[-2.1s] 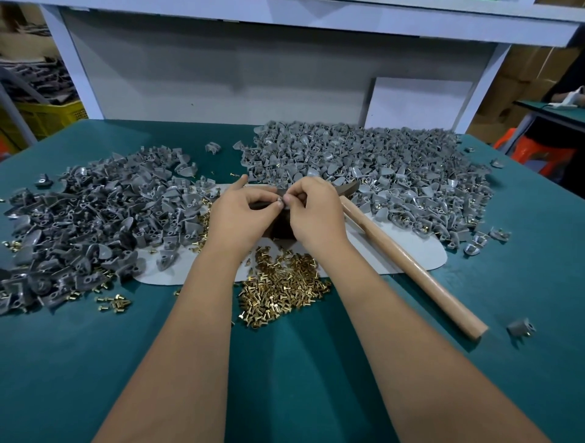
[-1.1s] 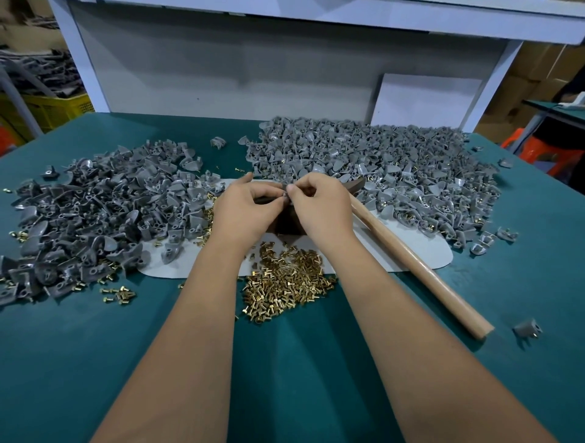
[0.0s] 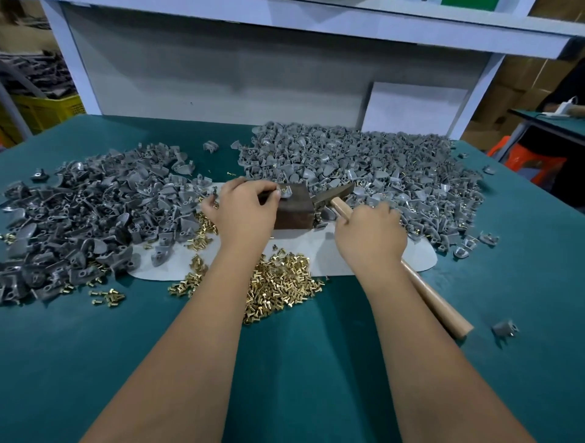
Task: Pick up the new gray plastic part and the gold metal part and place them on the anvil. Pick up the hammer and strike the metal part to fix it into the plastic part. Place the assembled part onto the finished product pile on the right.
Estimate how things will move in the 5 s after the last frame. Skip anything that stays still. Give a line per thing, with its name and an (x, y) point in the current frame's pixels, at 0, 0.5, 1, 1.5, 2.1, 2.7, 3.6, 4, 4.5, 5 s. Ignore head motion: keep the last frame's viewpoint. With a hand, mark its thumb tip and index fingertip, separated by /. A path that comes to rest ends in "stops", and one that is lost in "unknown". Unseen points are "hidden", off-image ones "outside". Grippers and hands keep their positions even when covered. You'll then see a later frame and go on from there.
wooden-handled hammer: (393, 258) (391, 257) (391, 257) (391, 257) (391, 257) (382, 212) (391, 193) (387, 215) (412, 258) (409, 264)
left hand: (274, 186)/(277, 182) (278, 194)/(280, 192) (280, 193)/(281, 190) (279, 194)/(281, 188) (279, 193)/(282, 193) stops
right hand: (347, 215)/(361, 214) (318, 188)/(322, 179) (287, 192)/(281, 197) (288, 192)/(282, 197) (297, 187)/(291, 178) (348, 182)/(356, 173) (336, 170)/(308, 120) (325, 189)/(300, 154) (369, 211)/(371, 209) (279, 181)/(287, 195)

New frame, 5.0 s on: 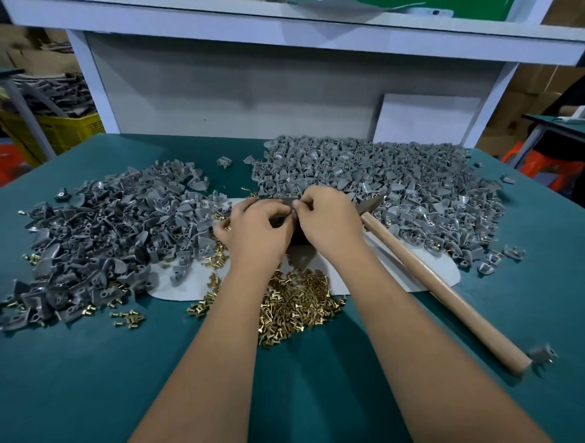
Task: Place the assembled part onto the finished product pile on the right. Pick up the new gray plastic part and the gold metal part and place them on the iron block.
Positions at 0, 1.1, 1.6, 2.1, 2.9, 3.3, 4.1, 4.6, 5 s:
wooden-handled hammer: (432, 281) (432, 281) (432, 281) (432, 281) (419, 224) (408, 216) (420, 251) (432, 282) (432, 282)
right hand: (295, 198)/(303, 211) (300, 198)/(304, 197) (304, 206)/(300, 213) (303, 207)/(297, 210) (348, 190)/(333, 145) (344, 184)/(315, 141) (381, 208)/(368, 198) (299, 210)/(293, 210) (300, 207)/(296, 213)

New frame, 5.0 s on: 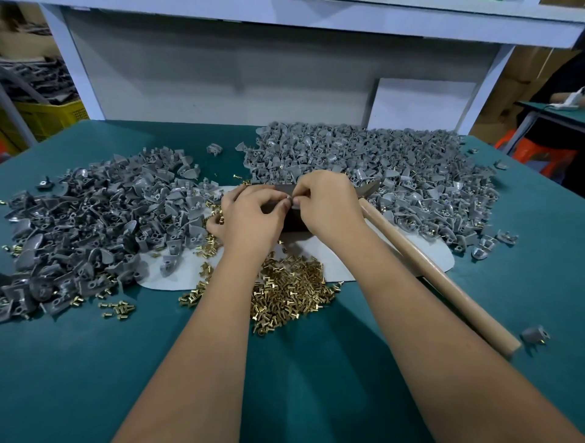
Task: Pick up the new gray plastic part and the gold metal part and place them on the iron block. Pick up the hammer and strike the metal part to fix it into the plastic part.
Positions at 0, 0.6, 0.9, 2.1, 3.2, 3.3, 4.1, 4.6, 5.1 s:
wooden-handled hammer: (430, 269) (430, 269) (430, 269) (407, 226) (418, 258) (418, 259) (415, 263) (415, 263) (413, 257)
right hand: (294, 194)/(290, 200) (297, 197)/(294, 200) (340, 187)/(336, 180) (337, 194)/(303, 150) (368, 214)/(363, 210) (357, 200)/(357, 193) (292, 185)/(295, 200) (293, 189)/(296, 202) (374, 217)/(389, 222)

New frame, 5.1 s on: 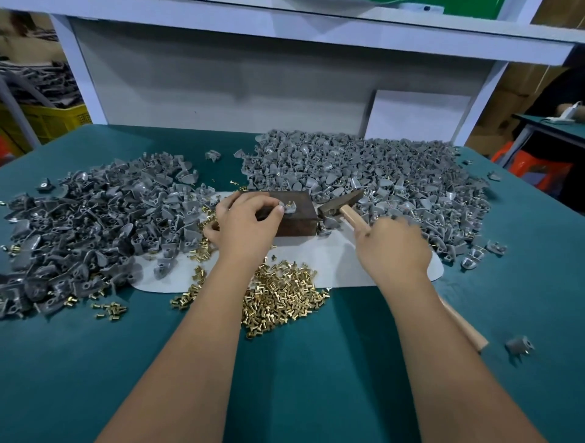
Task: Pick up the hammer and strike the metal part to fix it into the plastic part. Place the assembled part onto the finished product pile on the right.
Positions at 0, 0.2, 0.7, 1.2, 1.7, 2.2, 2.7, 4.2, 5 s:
wooden-handled hammer: (402, 265) (401, 259) (386, 219) (394, 235) (389, 242) (385, 214) (397, 258) (397, 265) (397, 265)
left hand: (279, 202)/(282, 207) (281, 204)/(282, 208) (282, 203)/(282, 209) (282, 204)/(283, 209) (281, 203)/(283, 207) (279, 202)/(282, 209) (276, 201)/(283, 206) (215, 229)/(223, 209) (218, 196)/(227, 185)
right hand: (366, 225)/(381, 230) (362, 227)/(374, 234) (344, 197)/(324, 151) (348, 212)/(322, 165) (344, 217)/(318, 168) (364, 195)/(363, 168) (366, 228)/(368, 227) (256, 256)/(258, 247) (257, 232)/(257, 232)

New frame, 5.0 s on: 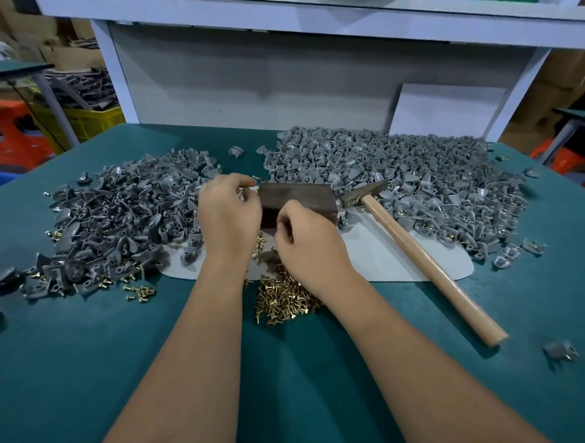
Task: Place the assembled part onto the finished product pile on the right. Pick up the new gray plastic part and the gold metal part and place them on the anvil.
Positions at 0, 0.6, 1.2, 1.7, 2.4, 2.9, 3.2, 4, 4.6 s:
gray plastic part: (253, 187) (267, 186) (281, 184) (287, 194) (287, 195) (287, 195) (287, 195) (304, 198) (304, 200)
gold metal rivet: hidden (292, 221) (321, 199) (325, 200) (328, 193) (333, 197) (324, 202) (308, 191) (305, 196)
left hand: (242, 188)/(251, 177) (227, 215)/(237, 202) (279, 185)/(282, 175) (277, 184)/(287, 168) (312, 192)/(315, 192) (240, 174)/(232, 162) (278, 199)/(286, 166) (297, 197)/(289, 172) (301, 196)/(298, 173)
right hand: (280, 224)/(280, 224) (296, 221)/(289, 214) (320, 200)/(318, 190) (328, 199)/(327, 180) (330, 196)/(336, 175) (334, 198)/(339, 180) (325, 202)/(330, 183) (310, 189)/(311, 166) (307, 195)/(292, 173)

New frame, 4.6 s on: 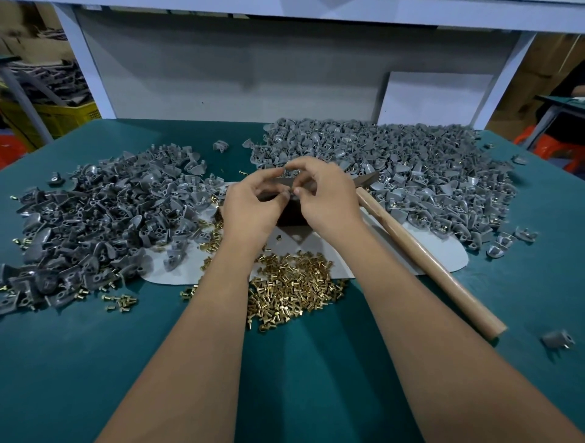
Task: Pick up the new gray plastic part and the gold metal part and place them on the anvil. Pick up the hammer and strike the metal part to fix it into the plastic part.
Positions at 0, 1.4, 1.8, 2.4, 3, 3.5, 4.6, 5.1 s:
wooden-handled hammer: (420, 254) (420, 254) (420, 254) (420, 254) (420, 254) (420, 254) (397, 216) (421, 212)
left hand: (290, 191)/(287, 166) (291, 194)/(289, 172) (291, 194)/(289, 173) (289, 193)/(286, 173) (292, 192)/(289, 179) (290, 192)/(289, 179) (287, 194)/(291, 188) (285, 192)/(290, 190)
right hand: (297, 190)/(280, 167) (294, 186)/(295, 191) (293, 184)/(293, 190) (303, 177)/(291, 186) (293, 188)/(291, 190) (306, 181)/(299, 172) (351, 181)/(357, 175) (358, 179)/(343, 142)

